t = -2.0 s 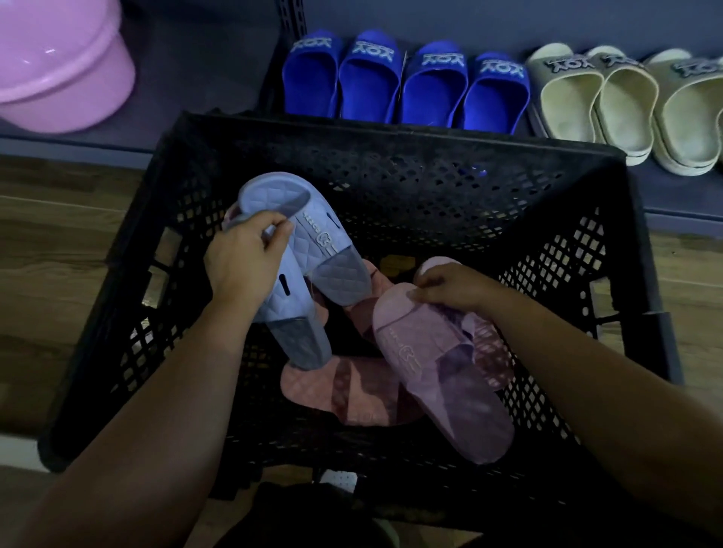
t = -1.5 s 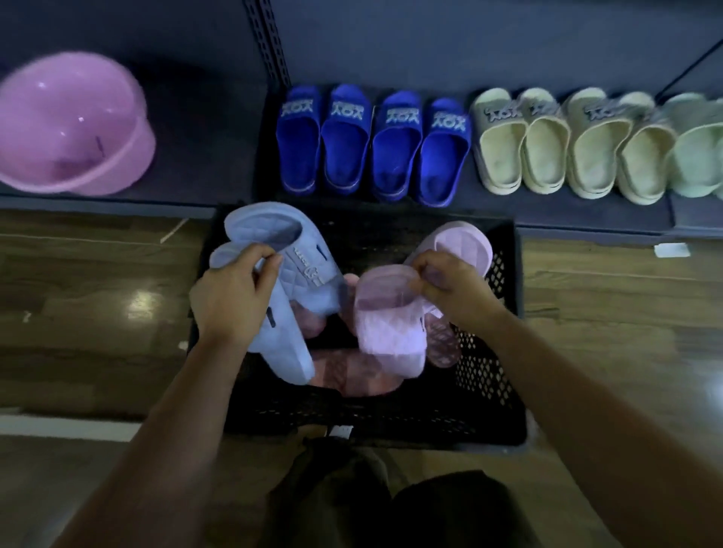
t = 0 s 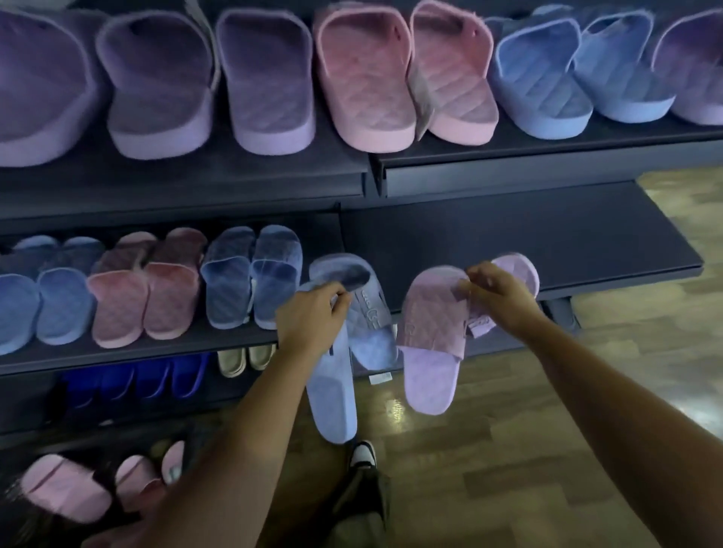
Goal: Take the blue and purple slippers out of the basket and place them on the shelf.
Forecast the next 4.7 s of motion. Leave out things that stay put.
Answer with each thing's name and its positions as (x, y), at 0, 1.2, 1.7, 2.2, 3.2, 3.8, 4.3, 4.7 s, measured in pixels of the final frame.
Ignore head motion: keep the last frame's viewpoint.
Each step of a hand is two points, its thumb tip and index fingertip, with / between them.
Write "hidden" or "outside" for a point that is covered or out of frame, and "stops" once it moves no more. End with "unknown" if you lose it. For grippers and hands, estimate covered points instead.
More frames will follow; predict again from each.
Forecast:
light blue quilted slipper pair: (345, 333) (373, 277) (367, 272) (355, 273) (350, 267) stops
purple quilted slipper pair: (454, 325) (458, 260) (457, 257) (457, 257) (457, 257) (459, 249) (444, 265) (444, 264)
left hand: (344, 292)/(339, 297) (365, 234)/(354, 223) (379, 289)/(327, 266) (356, 303)/(308, 281) (421, 271)/(401, 259) (479, 292)/(447, 277) (446, 292)/(414, 275) (439, 286)/(410, 271)
right hand: (457, 287)/(465, 288) (451, 229)/(440, 212) (382, 305)/(389, 283) (373, 308)/(382, 282) (464, 252)/(455, 246) (477, 254)/(487, 251) (488, 258)/(488, 259) (496, 255)/(492, 255)

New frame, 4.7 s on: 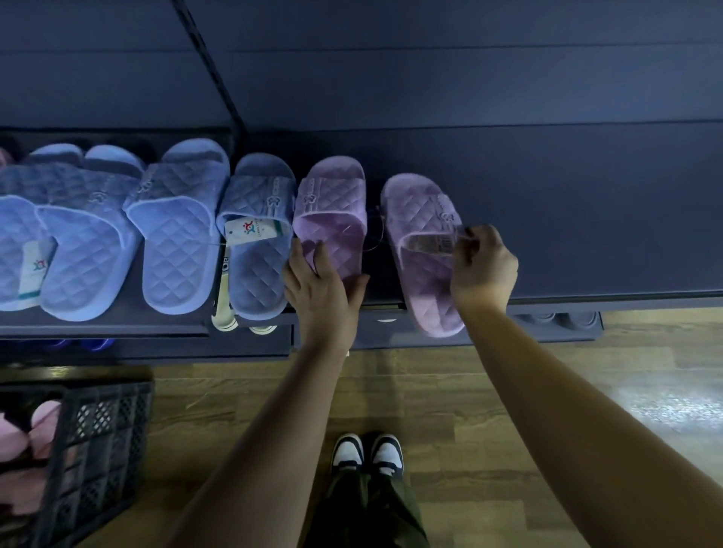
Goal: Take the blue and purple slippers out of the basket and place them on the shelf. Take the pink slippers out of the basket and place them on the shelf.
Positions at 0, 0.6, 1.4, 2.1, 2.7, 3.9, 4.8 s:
purple quilted slipper pair: (376, 243) (364, 228) (310, 267) hidden hidden hidden hidden
pink quilted slipper pair: (46, 427) (46, 427) (46, 427) (46, 427) (46, 427) (86, 437) (55, 440)
left hand: (365, 277)/(322, 247) (360, 273)/(312, 239) (75, 424)/(92, 386) outside outside outside outside
right hand: (470, 236)/(467, 234) (438, 221)/(437, 220) (213, 374)/(205, 334) outside outside (95, 424)/(115, 410) (53, 427)/(68, 414)

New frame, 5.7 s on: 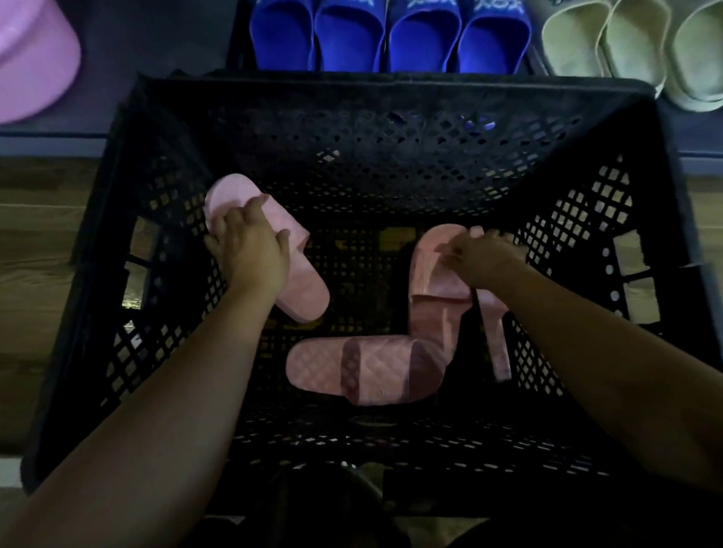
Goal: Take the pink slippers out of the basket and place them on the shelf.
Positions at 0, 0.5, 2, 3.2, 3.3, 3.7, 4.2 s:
pink quilted slipper pair: (269, 249) (356, 289) (358, 258) (340, 252) (338, 252) (336, 248) hidden
pink quilted slipper pair: (455, 299) (460, 301) (470, 292) (453, 309) (453, 308) (460, 314) (627, 169)
left hand: (281, 231)/(256, 201) (379, 272)/(392, 266) (371, 255)/(357, 255) (351, 232)/(353, 224) (347, 236)/(351, 205) (360, 247)/(350, 250) outside
right hand: (443, 256)/(458, 241) (454, 264)/(466, 244) (459, 246)/(470, 242) (430, 273)/(433, 248) (437, 261)/(440, 241) (445, 254)/(446, 241) outside

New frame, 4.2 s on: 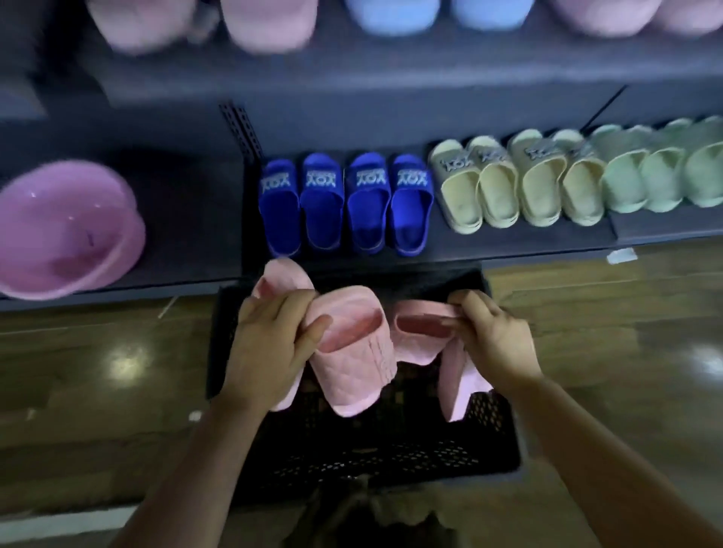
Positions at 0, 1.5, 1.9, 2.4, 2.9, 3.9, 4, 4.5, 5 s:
pink quilted slipper pair: (325, 339) hidden outside outside outside outside outside outside outside
pink quilted slipper pair: (443, 348) hidden outside outside outside outside stops

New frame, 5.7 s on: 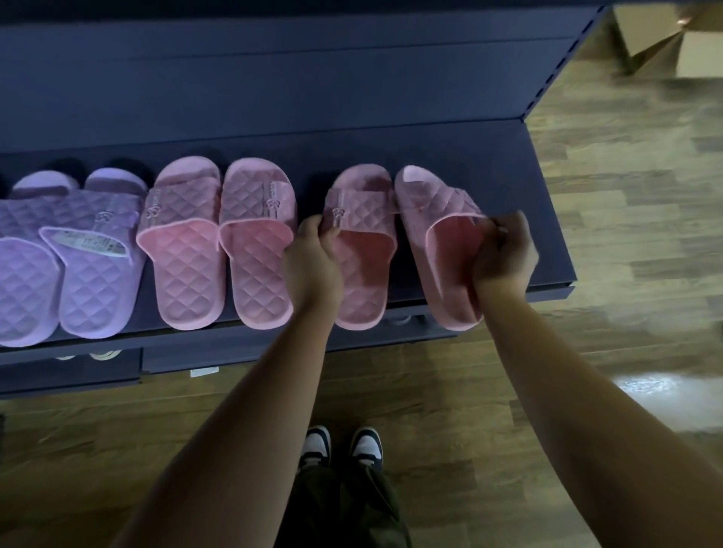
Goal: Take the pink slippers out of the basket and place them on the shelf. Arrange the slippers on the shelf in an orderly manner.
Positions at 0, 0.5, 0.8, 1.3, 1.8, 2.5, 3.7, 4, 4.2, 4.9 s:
pink quilted slipper pair: (403, 246) (384, 238) (376, 227) (391, 234) stops
left hand: (323, 223)/(319, 214) (327, 227)/(299, 211) (325, 220)/(306, 205) outside/(30, 318) unknown
right hand: (503, 238)/(491, 233) (453, 224)/(461, 211) (428, 217)/(446, 198) (228, 294)/(219, 246) unknown

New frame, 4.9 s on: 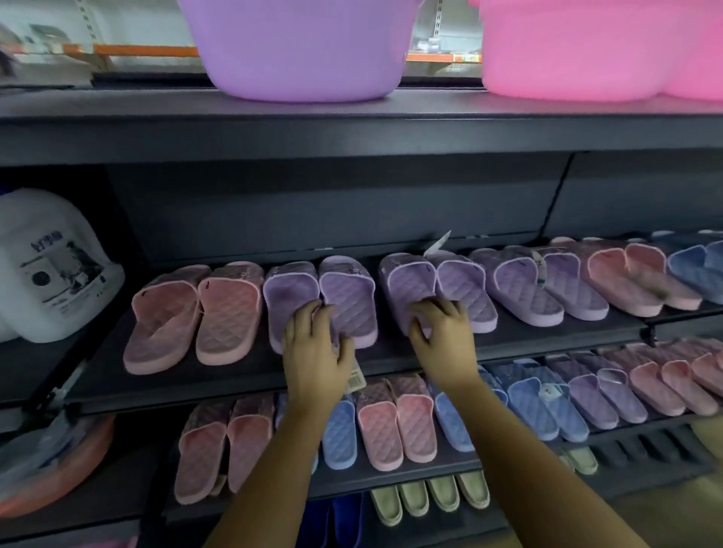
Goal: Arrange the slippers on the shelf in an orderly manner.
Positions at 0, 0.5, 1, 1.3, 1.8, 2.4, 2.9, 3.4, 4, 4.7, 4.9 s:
purple quilted slipper pair: (542, 285) (542, 285) (542, 285) (542, 285) (525, 282) (513, 285) stops
left hand: (343, 335)/(332, 315) (445, 325)/(429, 309) (458, 314)/(428, 297) (556, 307)/(532, 291) (554, 314)/(530, 307) (661, 298)/(635, 287) (663, 307)/(632, 296) outside/(712, 265) (720, 301)/(702, 281) outside outside
right hand: (417, 322)/(409, 316) (473, 331)/(468, 307) (503, 314)/(492, 298) (591, 310)/(574, 298) (577, 320)/(569, 301) (684, 291)/(663, 286) (687, 294)/(658, 290) outside outside outside outside

